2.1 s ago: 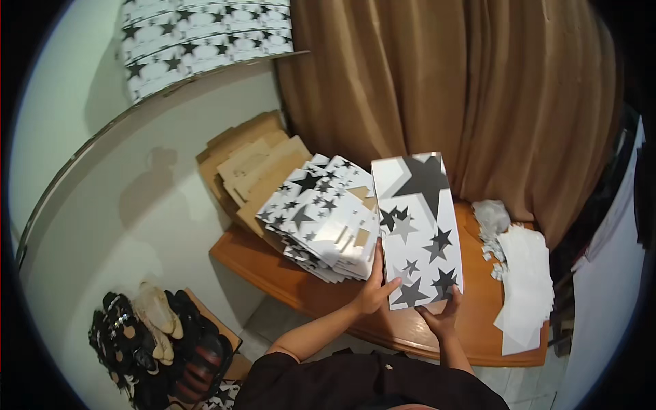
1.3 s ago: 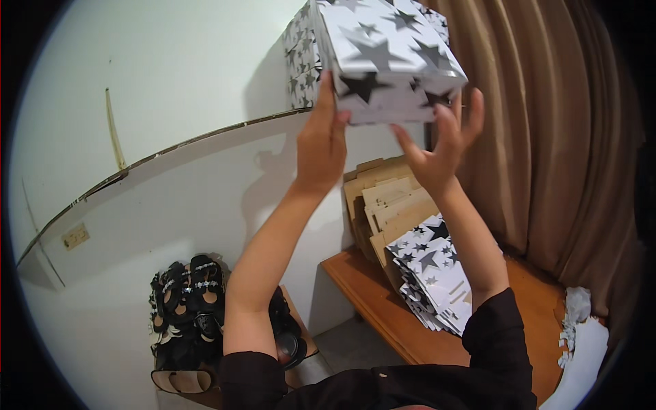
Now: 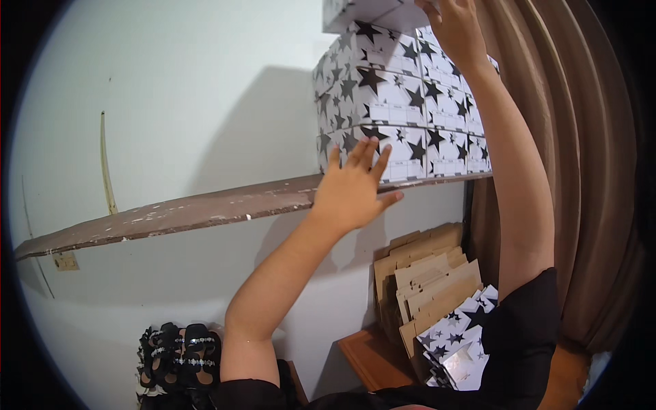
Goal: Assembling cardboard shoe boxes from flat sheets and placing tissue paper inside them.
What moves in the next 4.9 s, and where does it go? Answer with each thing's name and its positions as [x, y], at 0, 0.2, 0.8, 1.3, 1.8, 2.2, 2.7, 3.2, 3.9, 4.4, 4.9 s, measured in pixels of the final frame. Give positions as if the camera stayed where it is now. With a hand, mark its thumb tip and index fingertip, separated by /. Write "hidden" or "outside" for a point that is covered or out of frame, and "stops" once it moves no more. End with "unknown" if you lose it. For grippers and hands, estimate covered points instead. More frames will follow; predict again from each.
assembled star-patterned shoe box: [374, 12] [375, 13] [368, 42] hidden hidden hidden hidden hidden hidden hidden hidden
fold-up star-patterned shoe box: [459, 343] [459, 343] [459, 343] [459, 343] [459, 343] [459, 343] [487, 320] [498, 337] [542, 406] outside outside
left hand: [400, 192]/[380, 142] [404, 197]/[389, 145] [406, 196]/[400, 136] [401, 258]/[417, 245] [415, 380]/[419, 376] [424, 394]/[427, 391] [460, 395]/[468, 383] [498, 368]/[504, 363] [552, 351]/[554, 350] [497, 378]/[496, 383] [522, 377]/[516, 390]
right hand: [426, 5]/outside [411, 15]/outside [386, 39]/[398, 23] [456, 138]/[459, 112] [467, 378]/[484, 357] [475, 389]/[486, 373] [479, 383]/[483, 374] [534, 396]/[548, 384] unknown

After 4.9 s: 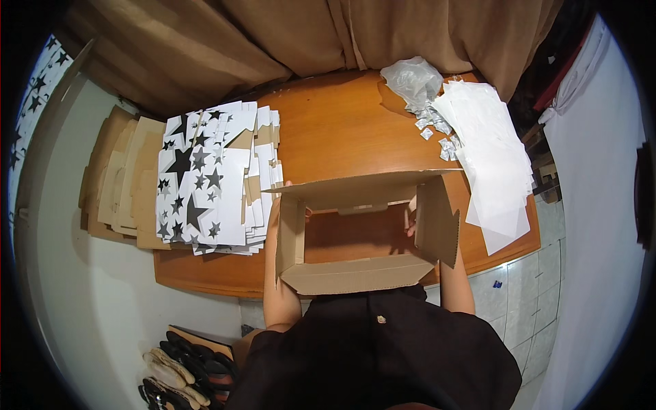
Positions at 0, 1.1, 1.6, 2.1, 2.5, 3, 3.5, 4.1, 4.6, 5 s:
fold-up star-patterned shoe box: [361, 231] [381, 227] [402, 219] [397, 222] [390, 210] [381, 215] [379, 214] [382, 221] [376, 218] [373, 221]
left hand: [274, 218]/[295, 225] [305, 177]/[312, 184] [309, 183]/[317, 169] [309, 174]/[322, 164] [303, 170]/[315, 167] [316, 190]/[325, 197] [286, 170]/[294, 166] [384, 226]/[379, 182] [360, 235]/[362, 202] [361, 246]/[363, 220]
right hand: [437, 206]/[417, 210] [429, 220]/[428, 216] [428, 196]/[429, 191] [431, 201]/[433, 193] [447, 208]/[444, 205] [438, 204]/[436, 200] [460, 199]/[458, 192] [456, 227]/[453, 208] [460, 227]/[463, 210] [455, 215]/[455, 197]

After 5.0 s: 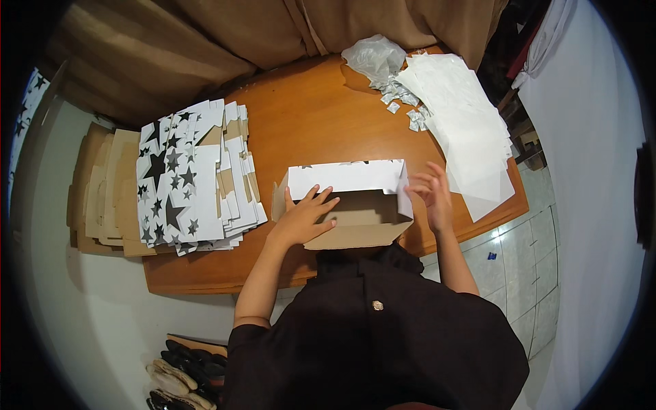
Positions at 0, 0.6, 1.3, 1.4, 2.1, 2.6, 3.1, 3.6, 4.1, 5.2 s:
fold-up star-patterned shoe box: [346, 202] [349, 198] [349, 199] [348, 199] [350, 197] [350, 191] [335, 162] [349, 184] [349, 186] [352, 177]
left hand: [335, 227]/[336, 201] [293, 205]/[297, 187] [313, 205]/[285, 174] [312, 205]/[285, 175] [317, 207]/[289, 177] [309, 225]/[296, 206] [312, 217]/[304, 205] [321, 223]/[310, 196] [327, 236]/[324, 225] [313, 214]/[311, 196]
right hand: [426, 183]/[425, 166] [393, 196]/[401, 166] [391, 217]/[396, 190] [390, 223]/[393, 197] [386, 212]/[382, 206] [382, 216]/[389, 194] [345, 216]/[339, 193] [406, 211]/[420, 198] [392, 223]/[399, 213] [443, 195]/[451, 183]

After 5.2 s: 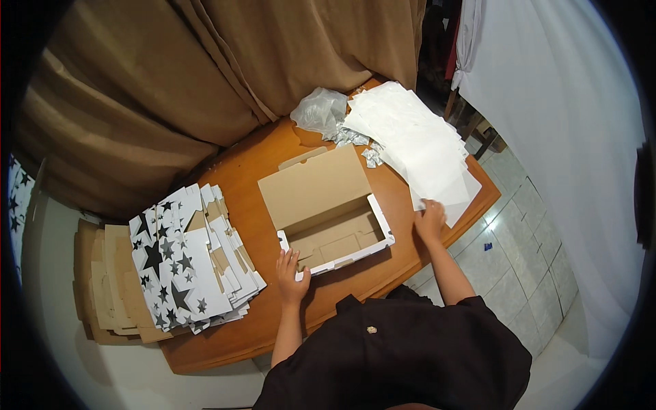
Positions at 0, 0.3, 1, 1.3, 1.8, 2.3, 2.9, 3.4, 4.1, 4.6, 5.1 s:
white tissue paper sheet: [427, 169] [425, 170] [440, 159] [466, 148] [340, 172] [317, 244] [328, 225] [332, 223] [339, 235] stops
small silica gel packet: hidden hidden hidden hidden hidden hidden hidden hidden hidden [372, 173] [389, 189]
left hand: [305, 269]/[298, 254] [308, 258]/[301, 242] [439, 188]/[441, 180] [433, 142]/[430, 136] [277, 159]/[286, 164] [270, 202]/[275, 207] [328, 232]/[336, 217] [349, 243]/[359, 229] [352, 249]/[352, 243] [334, 273]/[334, 270] [341, 278]/[344, 273]
right hand: [416, 214]/[420, 201] [429, 228]/[436, 211] [470, 199]/[474, 184] [493, 180]/[526, 176] [394, 197]/[390, 197] [371, 241]/[374, 245] [379, 238]/[384, 239] [374, 243]/[371, 234] [386, 184]/[385, 179] [375, 180]/[376, 177] [393, 186]/[389, 183]

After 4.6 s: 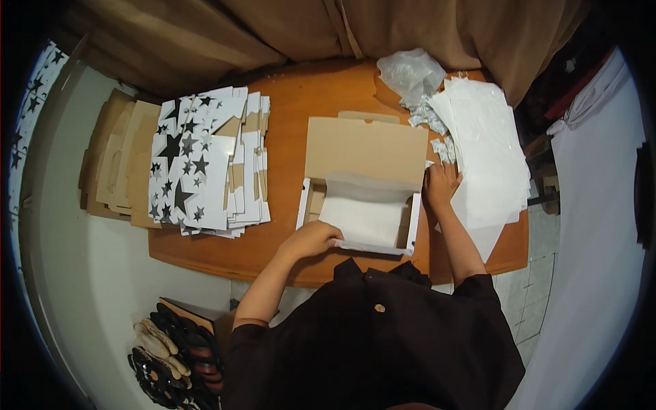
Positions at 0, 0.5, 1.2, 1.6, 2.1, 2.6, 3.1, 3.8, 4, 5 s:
small silica gel packet: [429, 164] [437, 198] [403, 217] [382, 227] [411, 213] [408, 213] [366, 199] [369, 213] [369, 213] hidden
left hand: [338, 246]/[340, 242] [343, 254]/[348, 251] [345, 247]/[345, 238] [344, 235]/[344, 232] [349, 199]/[355, 190] [349, 185]/[355, 173] [356, 184]/[356, 180] [335, 235]/[335, 228] [324, 234]/[321, 220] [336, 240]/[335, 234]
right hand: [429, 172]/[431, 170] [443, 199]/[441, 193] [365, 250]/[374, 247] [381, 237]/[383, 230] [409, 229]/[410, 218] [404, 229]/[405, 218] [372, 224]/[369, 207] [383, 231]/[382, 223] [406, 186]/[415, 167] [406, 206]/[442, 190]

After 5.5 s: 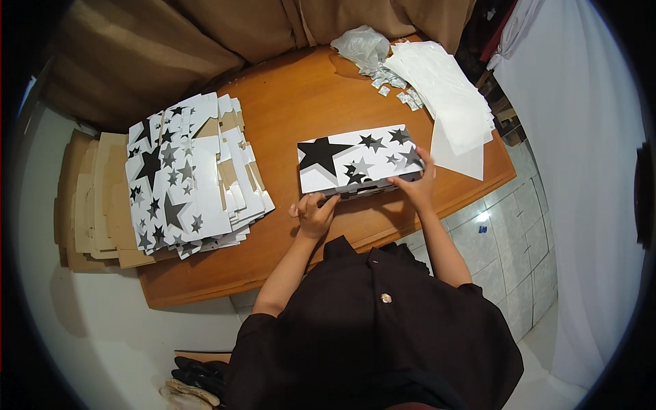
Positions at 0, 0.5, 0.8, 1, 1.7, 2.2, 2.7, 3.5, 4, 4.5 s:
fold-up star-patterned shoe box: [359, 164] [357, 165] [357, 165] [357, 164] [357, 162] [357, 163] [357, 162] [354, 160] [352, 162] [335, 182]
left hand: [336, 202]/[336, 199] [334, 202]/[334, 195] [337, 200]/[335, 193] [339, 199]/[337, 192] [356, 198]/[356, 193] [356, 198]/[355, 194] [356, 193]/[352, 185] [351, 192]/[350, 180] [349, 199]/[343, 189] [370, 204]/[337, 204]
right hand: [390, 180]/[421, 151] [393, 189]/[401, 171] [395, 189]/[400, 174] [394, 188]/[397, 174] [368, 199]/[364, 192] [369, 198]/[365, 192] [372, 193]/[371, 186] [373, 191]/[373, 182] [396, 142]/[395, 125] [384, 169]/[373, 145]

